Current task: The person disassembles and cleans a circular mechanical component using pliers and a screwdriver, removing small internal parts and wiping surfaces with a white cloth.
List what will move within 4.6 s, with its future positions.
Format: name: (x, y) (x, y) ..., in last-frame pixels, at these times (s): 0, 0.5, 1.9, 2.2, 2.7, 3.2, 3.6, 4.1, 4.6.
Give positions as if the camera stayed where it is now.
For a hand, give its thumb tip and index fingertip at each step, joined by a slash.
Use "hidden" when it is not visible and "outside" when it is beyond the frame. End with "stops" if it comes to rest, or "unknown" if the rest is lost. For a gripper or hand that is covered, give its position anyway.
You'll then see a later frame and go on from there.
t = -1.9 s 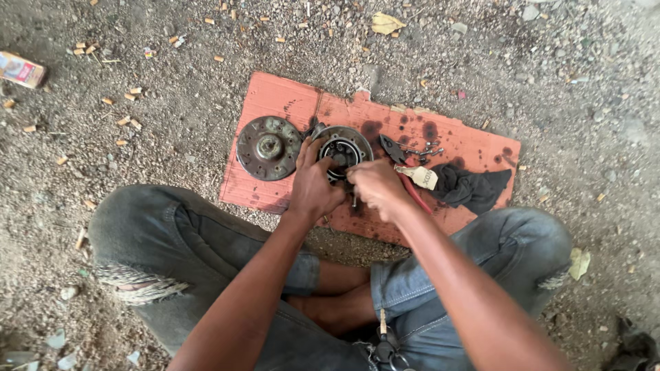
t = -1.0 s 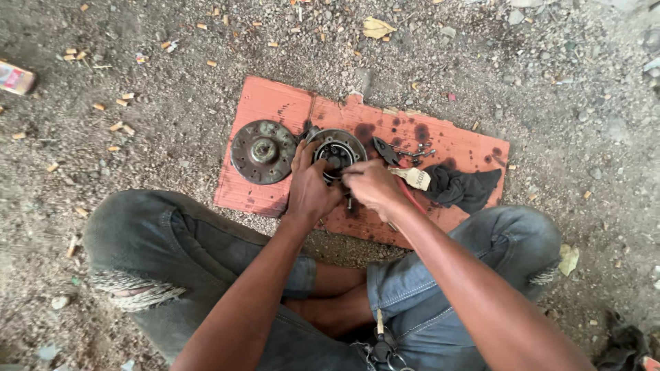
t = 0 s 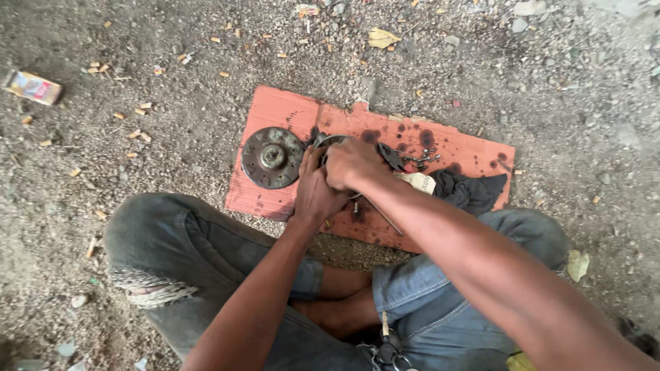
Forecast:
black-handled screwdriver: hidden hidden hidden hidden hidden (371, 165) (395, 169) (402, 163) (408, 171)
left hand: (344, 184)/(337, 158) (335, 184)/(332, 162) (350, 183)/(337, 159) (350, 184)/(332, 159) (336, 186)/(333, 167) (341, 180)/(337, 165) (338, 181)/(339, 167) (333, 165)/(336, 159) (363, 163)/(363, 156)
right hand: (344, 176)/(345, 171) (345, 163)/(347, 158) (334, 179)/(337, 182) (345, 176)/(345, 178) (357, 172)/(362, 161) (371, 171)/(370, 167) (387, 176)/(387, 166) (392, 168)/(392, 160) (408, 178)/(412, 166)

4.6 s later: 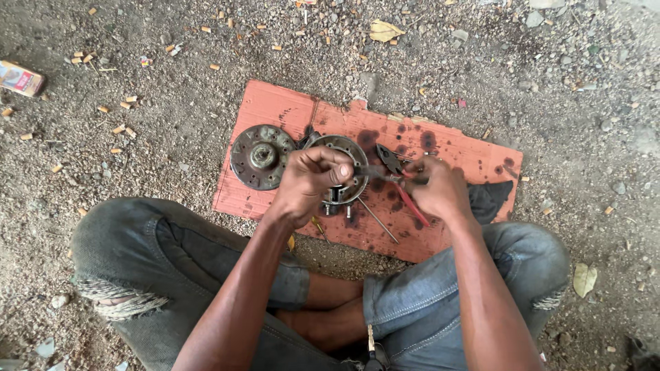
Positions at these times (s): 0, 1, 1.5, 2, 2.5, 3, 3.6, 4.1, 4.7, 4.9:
red-handled pliers: (400, 181) (400, 181) (400, 181) (400, 181) (400, 181) (400, 181) (400, 181) (385, 185) (407, 182) (414, 188)
black-handled screwdriver: (400, 178) (389, 231) stops
small dark metal part: (335, 170) (340, 178) (330, 177) (340, 178) (358, 180) (368, 185) (373, 185) (368, 182) (361, 184) (357, 182)
left hand: (349, 169)/(350, 162) (339, 161)/(350, 158) (326, 163)/(337, 155) (341, 163)/(351, 164) (357, 179)/(368, 177) (379, 193)/(376, 183) (372, 190)/(380, 179) (367, 186)/(371, 176) (362, 185)/(360, 186) (356, 183)/(353, 182)
right hand: (402, 185)/(407, 171) (399, 197)/(407, 188) (399, 146)/(406, 137) (400, 145)/(393, 153) (379, 180)/(375, 184) (386, 192)/(379, 182) (408, 190)/(407, 177) (399, 204)/(408, 194) (428, 201)/(418, 172) (419, 212)/(416, 190)

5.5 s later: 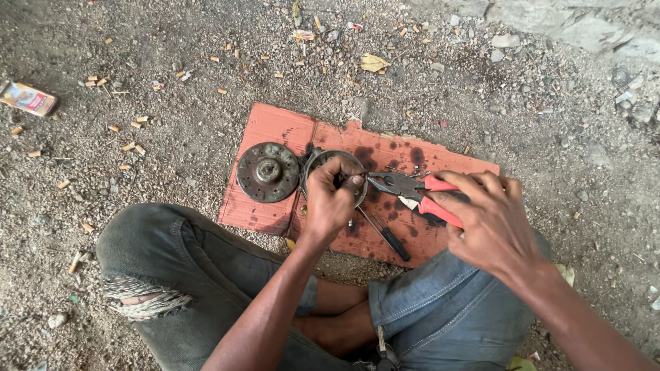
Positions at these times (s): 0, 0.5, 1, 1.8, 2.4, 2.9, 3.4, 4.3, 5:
red-handled pliers: (419, 193) (420, 192) (411, 189) (417, 167) (395, 168) (403, 185) stops
small dark metal part: (360, 176) (359, 182) (349, 181) (339, 173) (351, 175) (367, 178) (347, 177) hidden (318, 176)
left hand: (352, 180)/(358, 182) (361, 183)/(363, 185) (353, 185)/(355, 186) (349, 162)/(352, 172) (358, 168)/(364, 180) (366, 176)/(369, 185) (341, 152)/(361, 169) (332, 155)/(340, 161) (315, 157)/(320, 150)
right hand: (458, 226)/(430, 199) (461, 222)/(431, 204) (446, 215)/(438, 200) (430, 208)/(418, 182) (381, 197)/(388, 185) (375, 186)/(373, 170) (379, 189)/(377, 176) (407, 178)/(406, 160) (336, 243)/(360, 246)

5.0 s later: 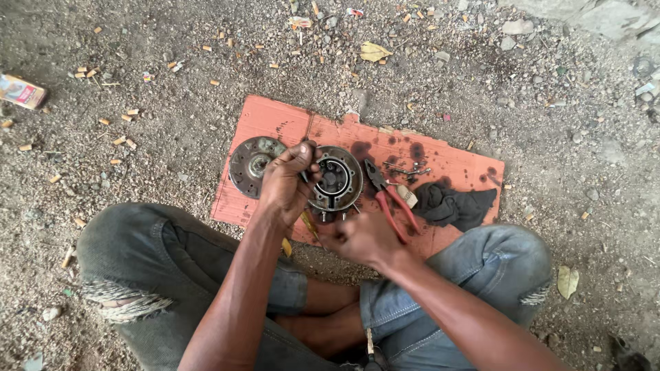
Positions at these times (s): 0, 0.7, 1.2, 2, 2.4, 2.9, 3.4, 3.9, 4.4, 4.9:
small yellow screwdriver: (310, 227) (316, 235) (383, 188) (350, 173) (351, 182) (374, 211) (368, 180) (363, 179) (380, 185) (393, 192)
small dark metal part: (307, 173) (313, 176) (325, 171) (340, 173) (331, 172) (331, 173) (336, 170) (338, 175) (340, 177) (350, 184)
left hand: (304, 153)/(310, 146) (316, 154)/(324, 149) (335, 163)/(340, 160) (338, 161)/(344, 163) (347, 175)/(344, 168) (347, 178)/(352, 163) (343, 170)/(349, 159) (355, 175)/(360, 167) (357, 180)/(361, 170) (362, 193)/(366, 187)
right hand: (325, 242)/(351, 245) (338, 245)/(336, 234) (407, 149)/(400, 147) (355, 181)/(361, 163) (357, 186)/(367, 165) (367, 185)/(374, 171) (373, 191)/(372, 178) (377, 179)/(367, 184) (374, 188)/(372, 176) (382, 195)/(379, 184)

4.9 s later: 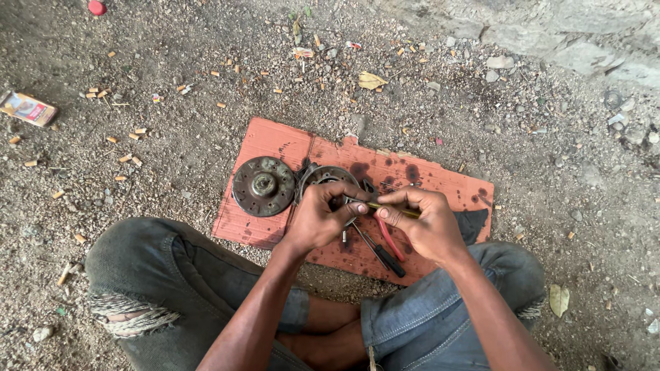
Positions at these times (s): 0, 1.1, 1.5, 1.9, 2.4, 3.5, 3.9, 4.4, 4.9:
small yellow screwdriver: (392, 209) (381, 198) (394, 194) (394, 195) (392, 193) (391, 209) (390, 250) stops
small dark metal part: (351, 202) (346, 193) (346, 190) (349, 191) (346, 194) (338, 205) (352, 209) stops
left hand: (363, 211)/(366, 205) (340, 180)/(347, 198) (348, 185)/(349, 189) (353, 189)/(349, 205) (347, 177)/(347, 207) (352, 202)/(348, 188) (360, 213)/(358, 202) (348, 229)/(352, 197) (351, 216)/(350, 197)
right hand: (382, 213)/(378, 202) (377, 205)/(376, 193) (384, 197)/(382, 192) (382, 200)/(383, 188) (383, 202)/(384, 192) (378, 208)/(379, 199) (364, 207)/(359, 209) (362, 218)/(357, 209) (358, 208)/(355, 201)

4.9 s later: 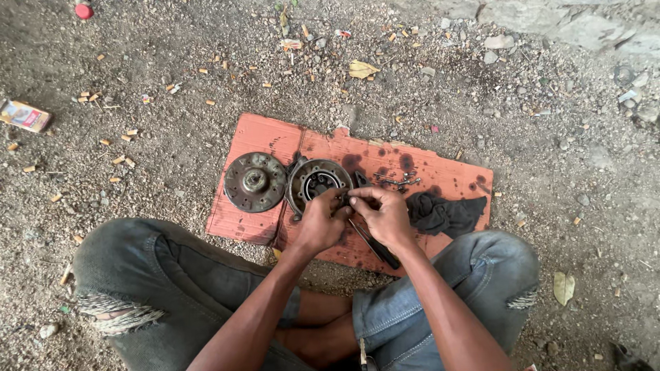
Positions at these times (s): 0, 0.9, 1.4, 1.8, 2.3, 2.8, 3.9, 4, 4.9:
red-handled pliers: (361, 181) (361, 181) (361, 181) (361, 181) (361, 181) (361, 181) (361, 181) (361, 181) (362, 212)
small dark metal part: (344, 200) (347, 206) (347, 207) (347, 208) (346, 209) (350, 214) (339, 210) (338, 208) (332, 190)
left hand: (346, 210)/(345, 191) (348, 214)/(352, 203) (344, 220)/(351, 212) (345, 217)/(351, 210) (349, 220)/(353, 214) (350, 227)/(355, 223) (339, 199)/(350, 212) (336, 197)/(346, 210) (332, 190)/(337, 197)
right hand: (353, 202)/(350, 195) (355, 204)/(353, 196) (353, 206)/(353, 197) (355, 205)/(354, 199) (353, 209)/(349, 203) (357, 217)/(357, 208) (376, 209)/(379, 205) (373, 225)/(384, 222) (358, 229)/(383, 225)

